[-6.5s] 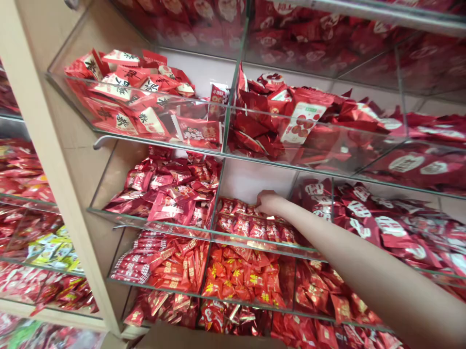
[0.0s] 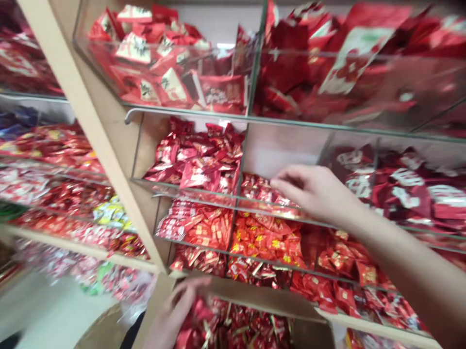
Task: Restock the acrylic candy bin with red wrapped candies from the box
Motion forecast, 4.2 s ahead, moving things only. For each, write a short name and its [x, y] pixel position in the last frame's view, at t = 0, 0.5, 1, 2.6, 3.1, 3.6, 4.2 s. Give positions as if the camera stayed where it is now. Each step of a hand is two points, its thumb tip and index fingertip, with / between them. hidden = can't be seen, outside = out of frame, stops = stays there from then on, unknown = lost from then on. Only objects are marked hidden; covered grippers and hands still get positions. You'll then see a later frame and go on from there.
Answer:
red candy with gold edges: hidden [268, 292] [264, 288] [252, 187] [250, 189] hidden hidden
red candy with gold edges: hidden outside outside hidden hidden hidden [269, 282]
right hand: [272, 189]/[271, 190] [277, 278]/[277, 288] [275, 302]/[269, 283] [253, 191]/[261, 191] [252, 192]/[256, 194] [255, 207]/[256, 211] [282, 283]/[281, 277]

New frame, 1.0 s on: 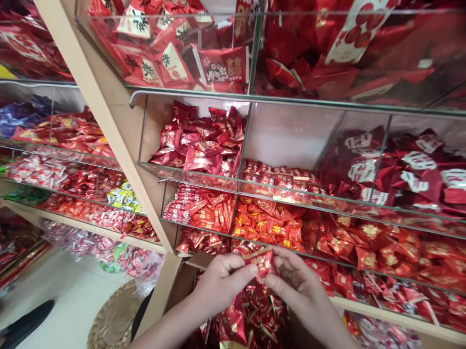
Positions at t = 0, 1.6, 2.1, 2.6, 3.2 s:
red candy with gold edges: [260, 264] [252, 171] [250, 173] hidden hidden
red candy with gold edges: [234, 321] hidden hidden hidden [264, 257]
right hand: [270, 276]/[266, 260] [253, 175]/[261, 175] [252, 176]/[256, 178] [252, 187]/[254, 192] [276, 258]/[276, 253]

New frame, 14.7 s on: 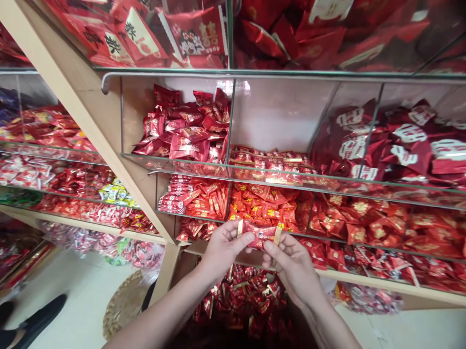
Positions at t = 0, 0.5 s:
red candy with gold edges: [260, 234] [250, 235]
left hand: [256, 235]/[255, 233] [257, 235]/[246, 211]
right hand: [267, 245]/[270, 246] [277, 262]/[270, 241]

